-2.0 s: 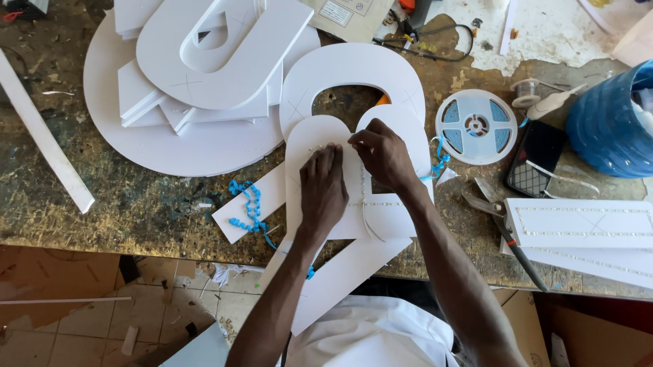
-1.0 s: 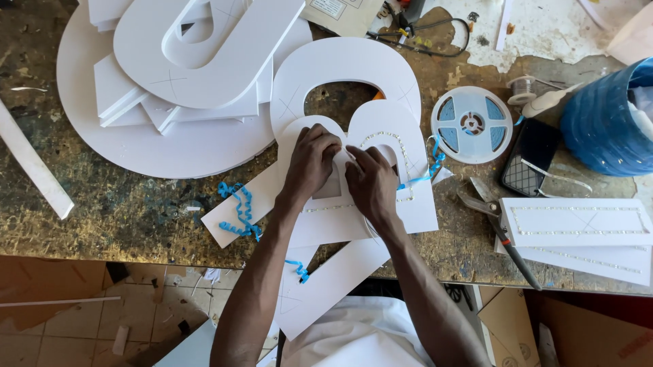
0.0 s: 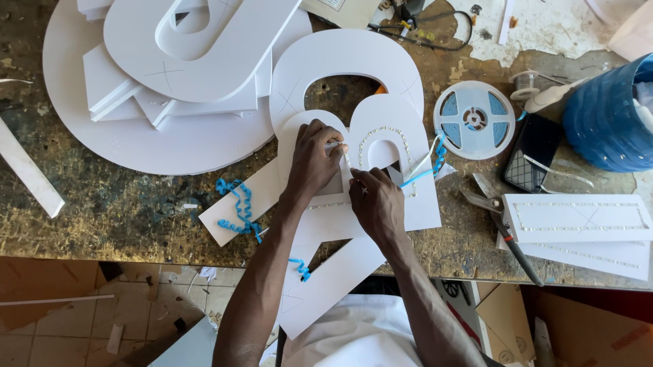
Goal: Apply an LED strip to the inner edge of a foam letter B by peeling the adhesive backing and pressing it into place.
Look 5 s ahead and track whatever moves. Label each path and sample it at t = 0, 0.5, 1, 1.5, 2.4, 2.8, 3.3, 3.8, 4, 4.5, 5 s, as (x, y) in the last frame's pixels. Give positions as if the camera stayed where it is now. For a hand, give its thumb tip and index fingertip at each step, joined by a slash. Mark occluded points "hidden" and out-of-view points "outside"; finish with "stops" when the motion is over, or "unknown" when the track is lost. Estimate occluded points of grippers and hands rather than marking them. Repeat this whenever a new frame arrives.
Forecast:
white foam letter B: (357, 173) (354, 175) (337, 141) (334, 135) (331, 135) (325, 133) (345, 132) (343, 125) (341, 123) stops
white LED strip: (346, 163) (344, 162) (342, 149) (354, 153) (350, 157) (358, 154) (378, 150) (390, 145) (389, 140) (391, 146) (396, 144)
blue adhesive backing ribbon: (437, 159) (437, 159) (437, 159) (437, 159) (424, 175) (410, 165) (412, 179) (517, 178) (561, 162) (489, 206) (489, 206)
left hand: (344, 149)/(341, 145) (328, 160)/(347, 147) (310, 142)/(318, 131) (324, 161)/(339, 146) (353, 210)/(342, 158) (356, 203)/(343, 156) (396, 192)/(365, 150) (384, 191)/(367, 149) (398, 180)/(369, 138) (382, 168)/(372, 140) (384, 173)/(384, 139)
right hand: (355, 182)/(351, 174) (357, 195)/(346, 178) (367, 170)/(352, 161) (363, 178)/(352, 169) (363, 179)/(355, 170) (425, 163)/(416, 152) (405, 155)/(410, 141) (515, 150)/(511, 150) (615, 151)/(615, 148) (425, 148)/(426, 132) (405, 158)/(412, 145)

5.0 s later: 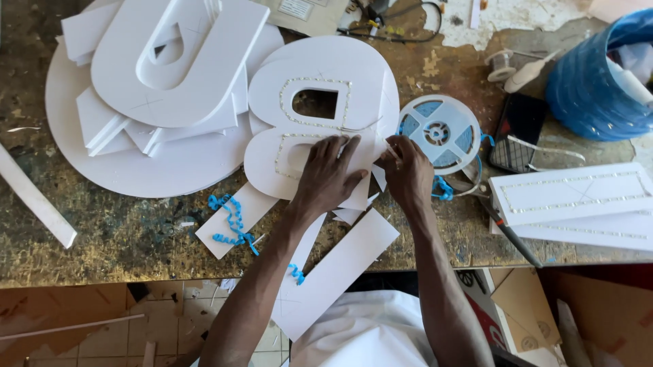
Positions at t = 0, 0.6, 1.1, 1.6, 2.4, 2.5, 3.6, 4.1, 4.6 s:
white foam letter B: (313, 125) (318, 127) (317, 127) (317, 126) (315, 131) (315, 131) (333, 116) stops
white LED strip: (372, 143) (365, 147) (362, 148) (362, 150) (357, 146) (355, 147) (400, 140) (401, 135) (395, 141)
left hand: (364, 172)/(359, 139) (358, 141)/(359, 144) (354, 142)/(362, 140) (360, 142)/(361, 144) (346, 147)/(349, 132) (339, 171)/(340, 147) (394, 151)/(392, 115) (385, 134)/(393, 115) (384, 134)/(393, 115)
right hand: (384, 155)/(389, 141) (371, 163)/(370, 153) (366, 163)/(364, 152) (362, 166)/(359, 156) (357, 173)/(362, 156) (357, 175)/(364, 158) (413, 157)/(413, 161) (410, 153)/(405, 156) (401, 167)/(398, 155)

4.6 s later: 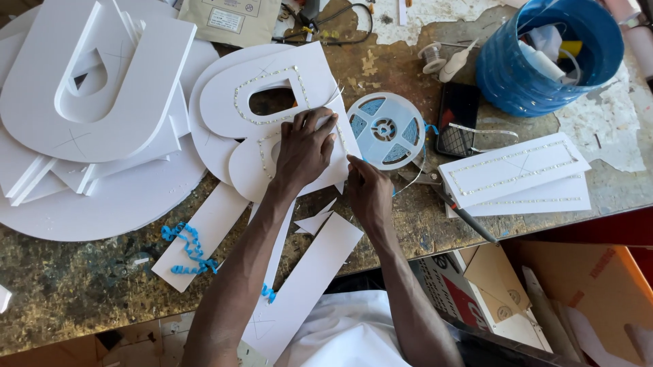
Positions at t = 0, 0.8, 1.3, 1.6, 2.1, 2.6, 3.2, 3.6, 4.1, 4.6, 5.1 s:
white foam letter B: (273, 124) (278, 128) (277, 137) (291, 175) (280, 199) (280, 213) (282, 218) stops
white LED strip: (343, 143) (344, 154) (342, 150) (360, 142) (336, 128) (332, 136) (323, 135) (312, 139) (312, 146) (318, 143) (320, 135)
blue adhesive backing ribbon: (376, 192) (376, 192) (376, 192) (376, 192) (376, 192) (361, 160) (411, 160) (401, 157) stops
left hand: (331, 137)/(336, 118) (345, 168)/(352, 151) (324, 199)/(319, 159) (370, 201)/(362, 166) (333, 137)/(333, 115) (319, 141)/(318, 138) (313, 141)/(307, 134) (311, 142)/(313, 141) (310, 144)/(311, 146) (312, 146)/(315, 151) (309, 141)/(317, 136)
right hand: (352, 167)/(347, 156) (348, 183)/(346, 163) (353, 177)/(359, 156) (383, 151)/(385, 129) (341, 140)/(338, 117) (346, 129)/(346, 125) (511, 123)/(527, 101) (322, 140)/(309, 132) (319, 145)/(319, 143) (326, 139)/(324, 144) (381, 114)/(382, 82)

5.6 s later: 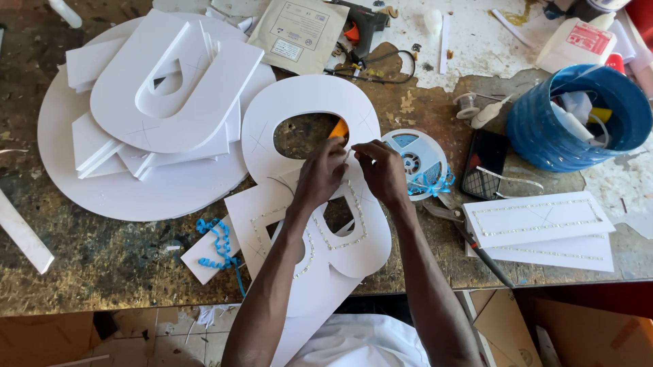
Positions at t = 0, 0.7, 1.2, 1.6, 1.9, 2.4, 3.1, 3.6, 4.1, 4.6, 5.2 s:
white foam letter B: (309, 229) (308, 230) (307, 227) (307, 226) (307, 226) (306, 226) (301, 232) (300, 227) (293, 225) (293, 225) (300, 228)
white LED strip: (350, 151) (353, 165) (350, 167) (351, 168) (354, 169) (356, 171) (341, 168) (322, 167) (322, 170) (329, 174) (339, 176)
left hand: (346, 166)/(346, 142) (345, 157)/(345, 163) (342, 162)/(346, 163) (341, 164)/(347, 165) (351, 160)/(346, 166) (352, 159)/(346, 162) (320, 155)/(315, 140) (297, 154)/(294, 147) (297, 154)/(295, 148) (321, 175)/(324, 163) (334, 200)/(341, 179)
right hand: (356, 153)/(351, 149) (361, 170)/(359, 164) (356, 175)/(353, 172) (357, 176)/(353, 171) (355, 175)/(353, 175) (364, 189)/(363, 185) (358, 179)/(359, 176) (349, 183)/(339, 179) (347, 188)/(339, 183) (346, 188)/(340, 184) (350, 192)/(347, 177)

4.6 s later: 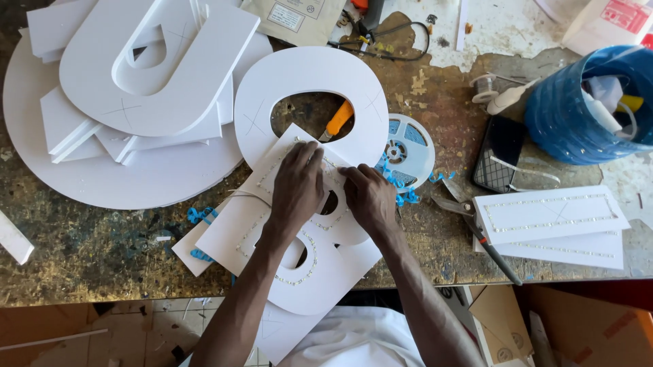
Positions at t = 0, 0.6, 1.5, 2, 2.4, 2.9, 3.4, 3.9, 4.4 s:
white foam letter B: (291, 219) (298, 222) (316, 236) (280, 191) (322, 189) (321, 230) stops
white LED strip: (331, 165) (342, 167) (351, 163) (330, 92) (404, 118) (328, 157) (324, 160) (333, 153) (338, 159)
LED strip reel: (398, 152) (398, 152) (398, 152) (400, 205) (470, 185) (466, 174) stops
blue adhesive backing ribbon: (403, 192) (403, 192) (403, 192) (423, 124) (454, 127) (444, 151) stops
rectangular foam piece with LEDs: (551, 214) (551, 214) (551, 214) (551, 214) (577, 219) (564, 223) stops
left hand: (322, 166)/(326, 153) (336, 193)/(344, 170) (330, 189)/(330, 153) (275, 143)/(238, 103) (282, 154)/(247, 136) (323, 186)/(313, 145) (320, 183)/(312, 162) (319, 183)/(317, 162) (322, 186)/(331, 164)
right hand: (349, 180)/(342, 175) (354, 185)/(350, 168) (381, 157)/(383, 152) (439, 130)/(432, 123) (458, 149)/(481, 113) (348, 182)/(355, 166) (333, 171)/(338, 164) (358, 154)/(351, 148) (355, 162)/(351, 157)

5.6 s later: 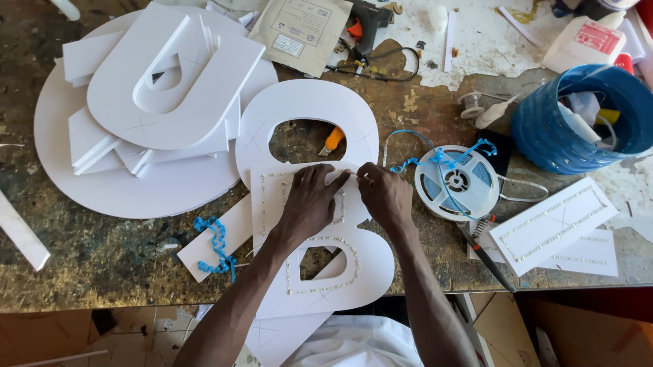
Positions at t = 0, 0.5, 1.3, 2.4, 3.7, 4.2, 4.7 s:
white LED strip: (352, 173) (353, 177) (321, 170) (329, 178) (325, 173) stops
left hand: (329, 200)/(346, 174) (331, 201)/(354, 175) (295, 203)/(299, 175) (328, 193)/(322, 172) (321, 192)/(308, 168) stops
right hand: (361, 181)/(359, 176) (364, 188)/(360, 184) (337, 177)/(334, 172) (334, 185)/(337, 185) (340, 176)/(340, 178) stops

